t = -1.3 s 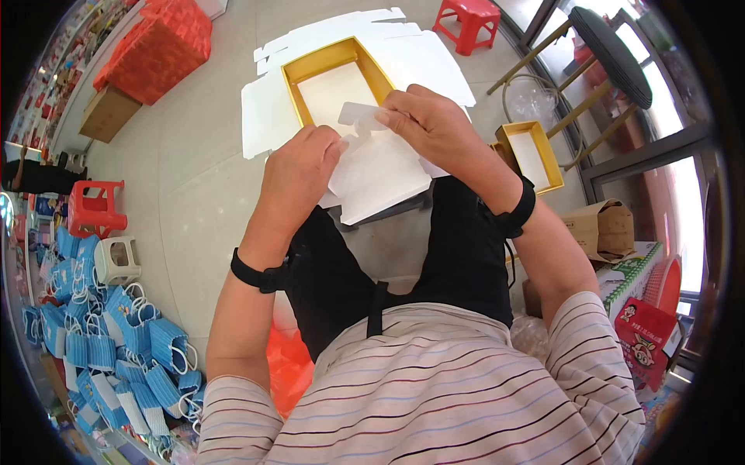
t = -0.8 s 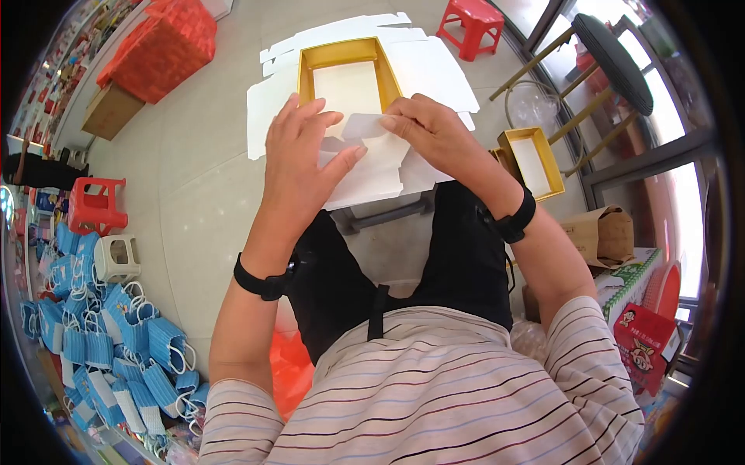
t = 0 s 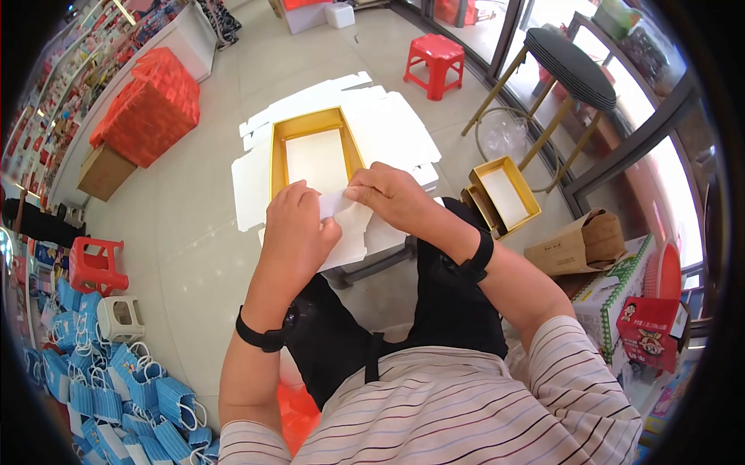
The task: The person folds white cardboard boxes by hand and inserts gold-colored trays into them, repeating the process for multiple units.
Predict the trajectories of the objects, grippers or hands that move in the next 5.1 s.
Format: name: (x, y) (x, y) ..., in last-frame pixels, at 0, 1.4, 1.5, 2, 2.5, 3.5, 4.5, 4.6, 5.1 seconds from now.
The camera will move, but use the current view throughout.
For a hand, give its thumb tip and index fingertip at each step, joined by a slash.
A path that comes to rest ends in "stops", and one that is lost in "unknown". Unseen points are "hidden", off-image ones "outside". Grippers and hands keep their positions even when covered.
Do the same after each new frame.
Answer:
gold and white cardboard tray box: (317, 170) (317, 174) (316, 174) (317, 172) (316, 179) (315, 179) (331, 182) stops
left hand: (322, 222)/(315, 204) (318, 240)/(311, 217) (365, 266)/(355, 231) (322, 251)/(317, 228) (295, 238)/(305, 214) (282, 237)/(294, 217) (331, 220)/(324, 217) stops
right hand: (347, 193)/(351, 192) (352, 189)/(362, 190) (352, 189)/(361, 191) (350, 189)/(358, 189) (351, 189)/(362, 193) (355, 191)/(366, 195) (365, 190)/(369, 185) (365, 191)/(370, 184) (363, 200)/(368, 194)

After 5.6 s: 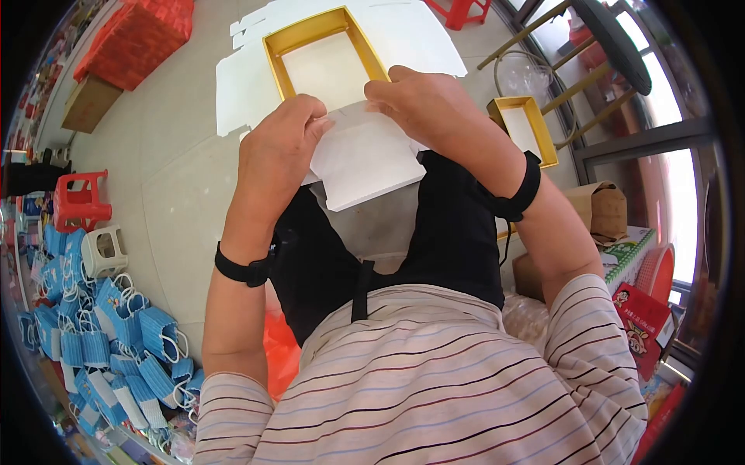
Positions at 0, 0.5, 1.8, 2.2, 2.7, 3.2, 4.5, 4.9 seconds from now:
gold and white cardboard tray box: (333, 81) (332, 78) (333, 65) (336, 81) (337, 76) (336, 67) stops
left hand: (327, 122)/(317, 118) (329, 117)/(321, 116) (293, 147)/(297, 131) (309, 158)/(308, 150) (313, 157)/(301, 146) (316, 139)/(315, 122) (332, 136)/(333, 117) (331, 132)/(328, 123)
right hand: (373, 109)/(379, 101) (403, 109)/(381, 96) (394, 102)/(388, 98) (418, 128)/(402, 124) (403, 146)/(389, 122) (385, 126)/(388, 118) (379, 122)/(381, 107) (380, 123)/(383, 112)

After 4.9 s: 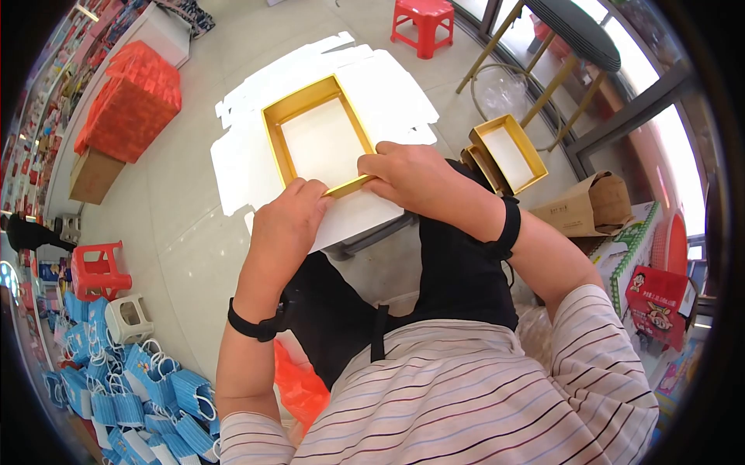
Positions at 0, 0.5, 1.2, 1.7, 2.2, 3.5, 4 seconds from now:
gold and white cardboard tray box: (319, 138) (319, 137) (420, 132) (593, 194) (512, 241) stops
flat white and gold box blank: (380, 102) (380, 102) (380, 102) (380, 102) (380, 102) (380, 102) (322, 146)
left hand: (324, 204)/(320, 196) (320, 206)/(311, 199) (359, 176)/(344, 145) (326, 198)/(312, 180) (327, 199)/(318, 188) (346, 249)/(333, 208) (336, 248)/(322, 216)
right hand: (366, 187)/(367, 176) (367, 186)/(368, 174) (450, 199)/(452, 192) (565, 219)/(564, 215) (517, 266)/(516, 270) (538, 226)/(535, 226) (414, 216)/(400, 182)

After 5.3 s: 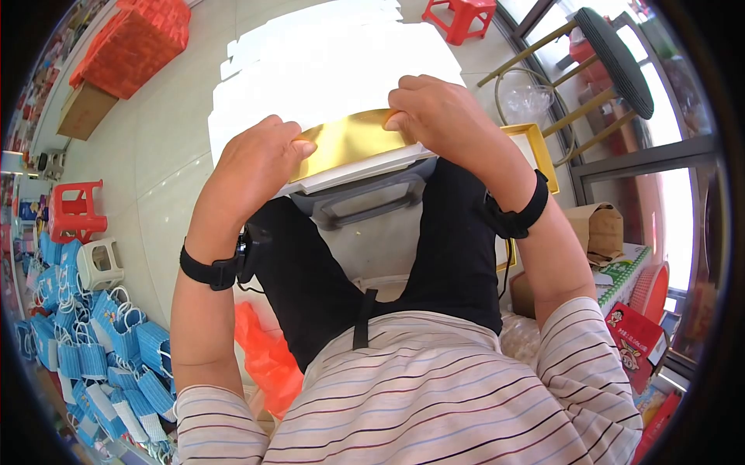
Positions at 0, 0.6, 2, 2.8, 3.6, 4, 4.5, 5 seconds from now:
flat white and gold box blank: (338, 84) (336, 83) (336, 80) (341, 84) (342, 88) (343, 91) (343, 88) (345, 102)
left hand: (307, 145)/(289, 147) (307, 144)/(291, 142) (315, 172)/(313, 156) (317, 166)/(321, 154) (344, 179)/(346, 146) (306, 200)/(300, 160) (341, 172)/(338, 141) (365, 186)/(361, 144)
right hand: (391, 122)/(403, 117) (388, 115)/(400, 110) (388, 154)/(387, 142) (400, 146)/(393, 145) (366, 189)/(351, 159) (412, 172)/(402, 134) (439, 152)/(428, 122) (414, 132)/(422, 133)

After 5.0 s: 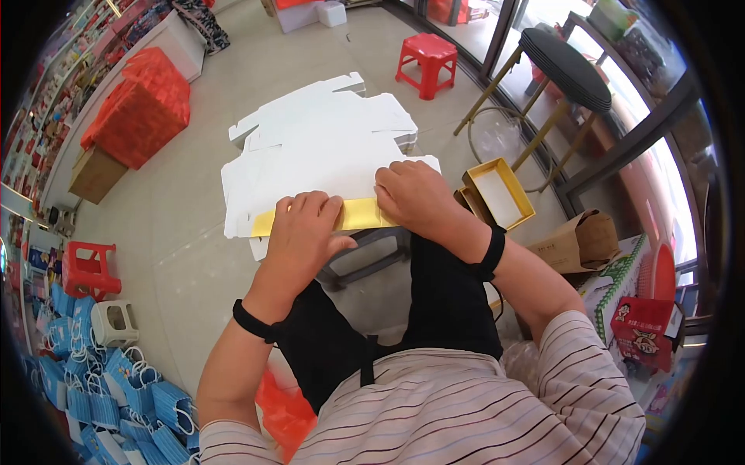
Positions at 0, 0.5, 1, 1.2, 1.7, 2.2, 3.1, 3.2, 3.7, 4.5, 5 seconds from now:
flat white and gold box blank: (328, 172) (330, 187) (332, 203) (332, 203) (333, 205) (333, 207) (334, 207) (334, 207) (335, 207) (334, 215) (327, 215)
right hand: (380, 189)/(387, 189) (442, 181)/(444, 190) (433, 197)/(433, 207) (434, 187)/(431, 196) (438, 200)/(435, 209) (438, 193)/(431, 206) (440, 187)/(432, 204) (440, 187)/(433, 204) (437, 186)/(430, 205) (447, 219)/(442, 197) (399, 244)/(369, 232)

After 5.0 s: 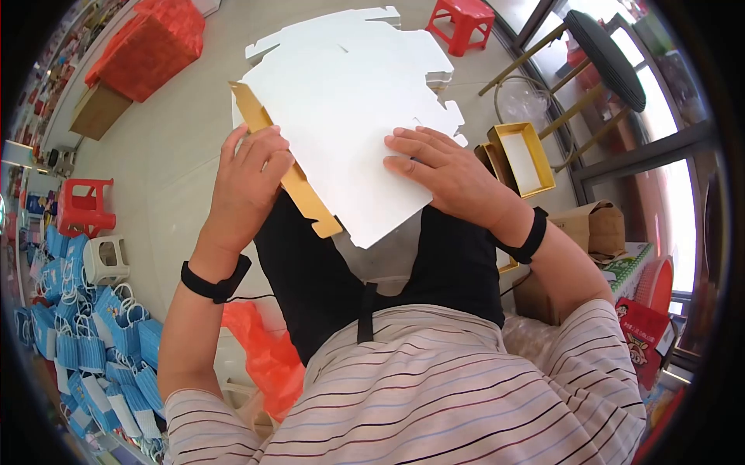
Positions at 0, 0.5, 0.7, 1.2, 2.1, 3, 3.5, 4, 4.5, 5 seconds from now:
flat white and gold box blank: (347, 137) (354, 108) (344, 103) (349, 82) (346, 83) (348, 80) (350, 78) (350, 78) (353, 79) (346, 83)
left hand: (276, 171)/(285, 159) (338, 205)/(356, 159) (301, 196)/(290, 155) (326, 140)/(313, 139) (326, 128)/(301, 137) (324, 140)/(322, 124) (314, 146)/(325, 127) (318, 115)/(314, 105) (310, 113)/(309, 85) (344, 146)/(331, 113)
right hand: (422, 181)/(392, 161) (405, 171)/(382, 156) (408, 164)/(388, 148) (387, 123)/(396, 127) (390, 126)/(400, 129) (390, 133)/(391, 122) (384, 136)/(381, 128) (381, 107)/(385, 99) (372, 118)/(367, 92) (388, 143)/(388, 113)

